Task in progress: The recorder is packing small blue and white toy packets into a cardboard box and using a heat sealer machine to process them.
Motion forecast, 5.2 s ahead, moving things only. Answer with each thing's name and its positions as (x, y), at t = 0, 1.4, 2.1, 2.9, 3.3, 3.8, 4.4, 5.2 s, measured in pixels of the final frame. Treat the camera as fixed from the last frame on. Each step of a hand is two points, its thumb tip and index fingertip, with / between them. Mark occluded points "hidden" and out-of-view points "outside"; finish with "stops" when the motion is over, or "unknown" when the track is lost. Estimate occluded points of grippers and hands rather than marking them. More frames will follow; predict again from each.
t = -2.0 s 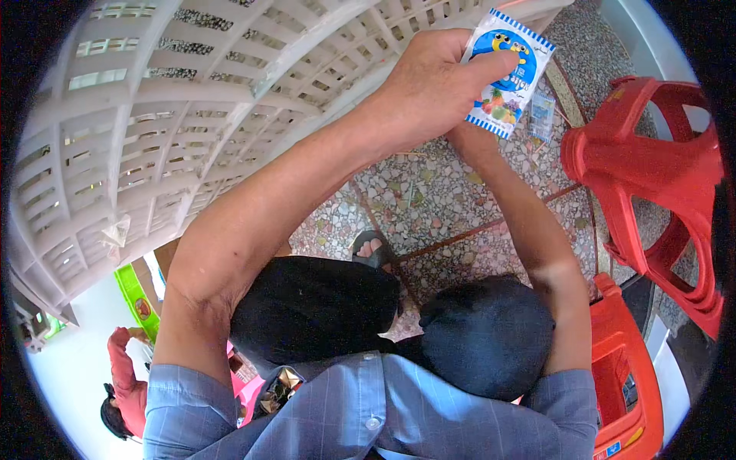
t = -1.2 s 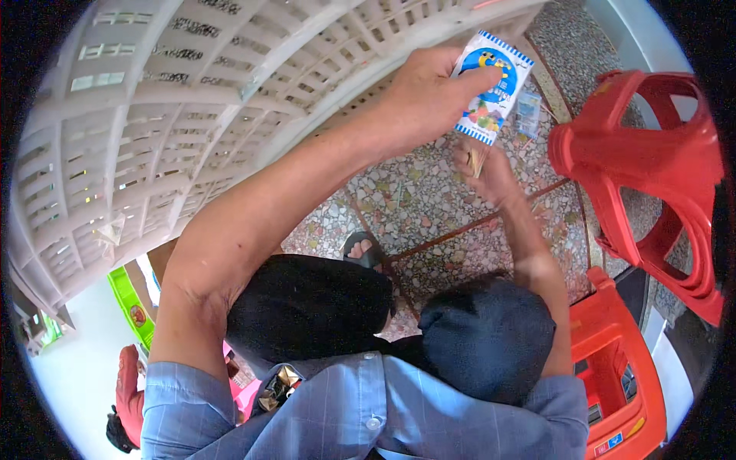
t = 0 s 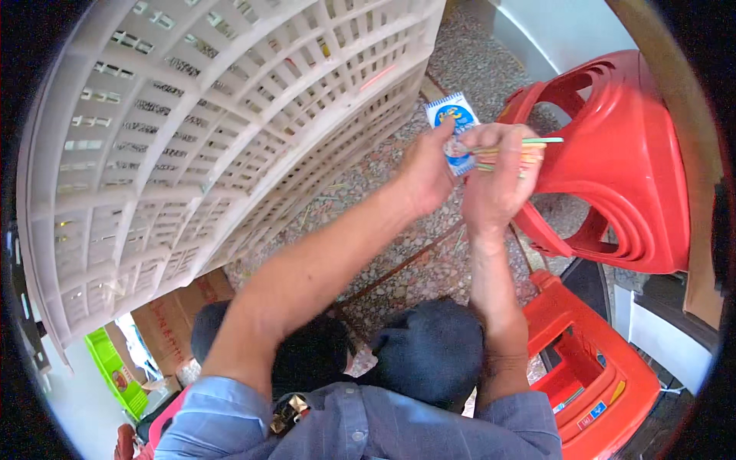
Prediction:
blue and white packet: (455, 131) (438, 142) (454, 134) (443, 165) (438, 160) (450, 187) (454, 185) (461, 204)
bunch of colorful thin sticks: (515, 153) (506, 166) hidden hidden (497, 187) (505, 167) (508, 172) (501, 171)
left hand: (444, 118)/(462, 128) (428, 132)/(440, 137) (411, 115)/(440, 131) (440, 157)/(451, 164) (438, 164)/(438, 165) (444, 186)/(437, 197) (450, 187)/(439, 196) (456, 204)/(425, 210)
right hand: (514, 133)/(501, 140) (534, 131)/(529, 122) (480, 154)/(472, 157) (476, 155)/(466, 150) (523, 147)/(512, 143) (534, 133)/(526, 125) (535, 129)/(523, 121) (526, 132)/(512, 126)

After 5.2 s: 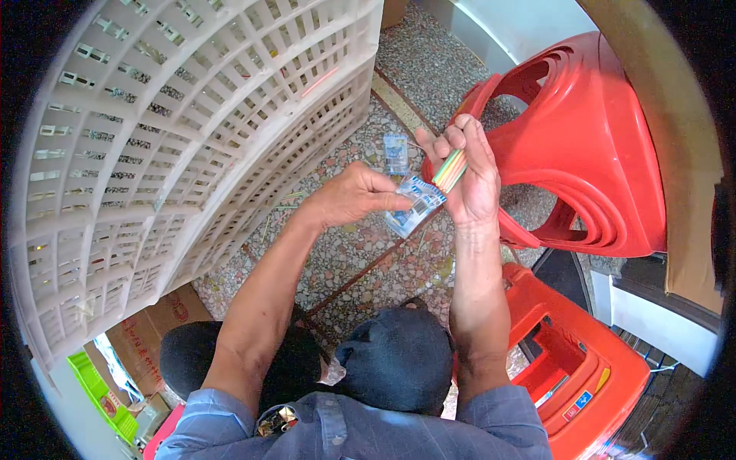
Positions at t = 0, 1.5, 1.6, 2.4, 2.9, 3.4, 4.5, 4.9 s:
blue and white packet: (414, 206) (414, 208) (417, 210) (415, 184) (395, 164) (407, 122) hidden hidden
bunch of colorful thin sticks: (451, 169) (443, 169) (443, 171) (430, 153) (398, 130) hidden hidden hidden
left hand: (409, 207)/(378, 215) (413, 201)/(417, 202) (414, 201)/(417, 204) (412, 171)/(418, 162) (392, 146)/(396, 133) (407, 139)/(398, 94) (466, 41)/(468, 43) (459, 156)/(454, 151)
right hand: (476, 126)/(460, 122) (451, 127)/(434, 129) (450, 128)/(431, 130) (447, 130)/(425, 123) (434, 137)/(434, 104) (441, 133)/(444, 128) unknown

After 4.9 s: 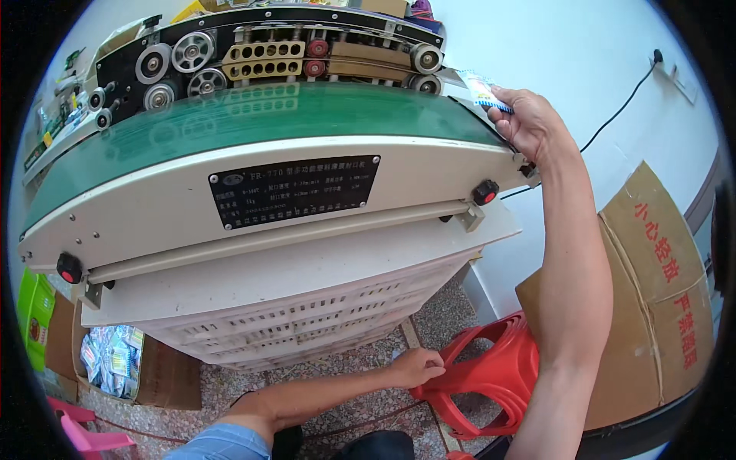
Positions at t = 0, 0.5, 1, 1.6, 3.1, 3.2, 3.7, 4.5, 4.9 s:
blue and white packet: (485, 92) (465, 90) (463, 90) (455, 90) (392, 84) (374, 80) (545, 143) (525, 169) (480, 106)
left hand: (443, 372)/(441, 369) (435, 369)/(435, 364) (434, 371)/(433, 366) (429, 375)/(429, 369) (421, 389)/(420, 382) (420, 389)/(419, 382) (457, 353)/(440, 316) (509, 169)/(504, 155) (490, 347)/(470, 339)
right hand: (495, 86)/(488, 95) (476, 86)/(472, 94) (474, 86)/(470, 95) (465, 84)/(465, 96) (414, 73)/(417, 92) (399, 64)/(400, 84) (572, 174)/(556, 177) (512, 194)/(492, 191) (481, 107)/(468, 121)

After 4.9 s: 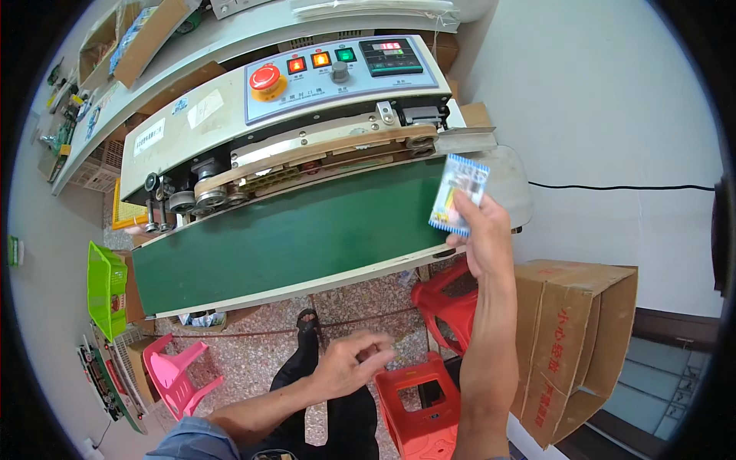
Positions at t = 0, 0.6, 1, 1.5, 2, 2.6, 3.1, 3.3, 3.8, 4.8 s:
blue and white packet: (459, 195) (392, 184) (283, 214) (283, 214) (283, 214) hidden hidden hidden hidden hidden
blue and white packet: (407, 275) (407, 275) (407, 275) (407, 275) (407, 275) (407, 275) (407, 275) (407, 275) (407, 275) (392, 294)
bunch of colorful thin sticks: hidden (394, 187) (284, 219) (284, 219) hidden hidden hidden hidden hidden hidden
left hand: (389, 355)/(389, 345) (325, 381)/(320, 379) (316, 395)/(314, 396) (244, 366)/(247, 365) (242, 416)/(235, 395) unknown
right hand: (462, 192)/(453, 190) (404, 171)/(398, 176) (327, 270)/(345, 248) (338, 385)/(341, 379) (397, 404)/(400, 398) (400, 409)/(402, 407) (479, 459)/(483, 449) (493, 443)/(495, 437) (402, 352)/(400, 352) (392, 293)/(392, 298)

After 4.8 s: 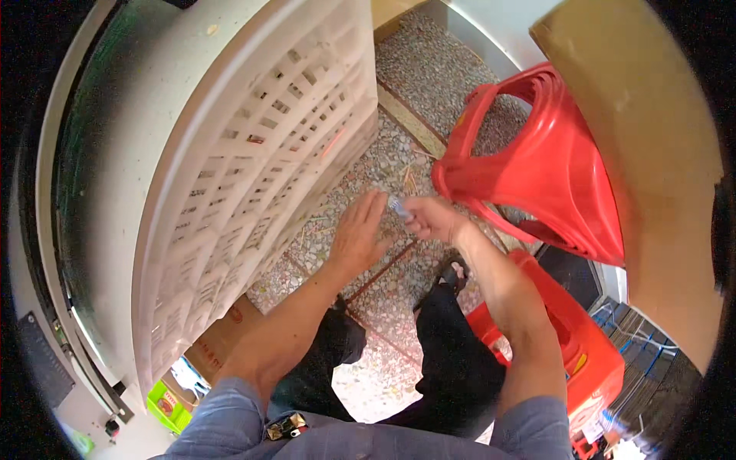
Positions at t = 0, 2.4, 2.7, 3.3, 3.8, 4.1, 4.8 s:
blue and white packet: (399, 207) (313, 250) (296, 278) (286, 285) (281, 285) (281, 286) (295, 263)
bunch of colorful thin sticks: (409, 177) hidden (406, 156) (327, 210) (335, 217) (340, 221) (353, 231)
left hand: (380, 229)/(379, 195) (313, 250)/(316, 249) (296, 279)/(300, 274) (287, 285)/(291, 280) (283, 285)/(286, 280) (283, 286)/(287, 281) (296, 264)/(300, 259)
right hand: (400, 205)/(406, 212) (424, 147)/(427, 148) (400, 154)/(398, 160) (331, 219)/(338, 201) (327, 221)/(327, 213) (332, 220)/(333, 214) (348, 238)/(350, 238)

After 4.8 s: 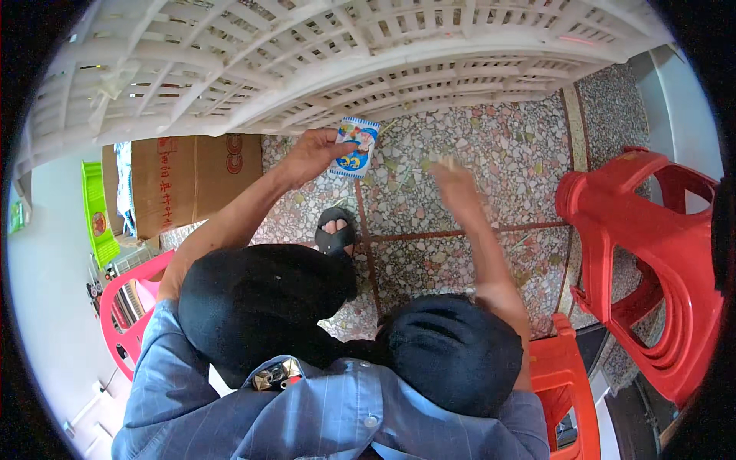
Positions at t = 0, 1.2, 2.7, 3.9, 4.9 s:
blue and white packet: (355, 147) (388, 150) (361, 135) (633, 129) hidden
bunch of colorful thin sticks: (443, 164) hidden (481, 185) (649, 212) hidden
left hand: (354, 150)/(362, 148) (389, 149)/(393, 150) (360, 136)/(368, 136) (631, 131)/(644, 157) unknown
right hand: (435, 167)/(433, 170) (548, 240)/(543, 238) (524, 137)/(505, 150) (680, 192)/(664, 183) unknown

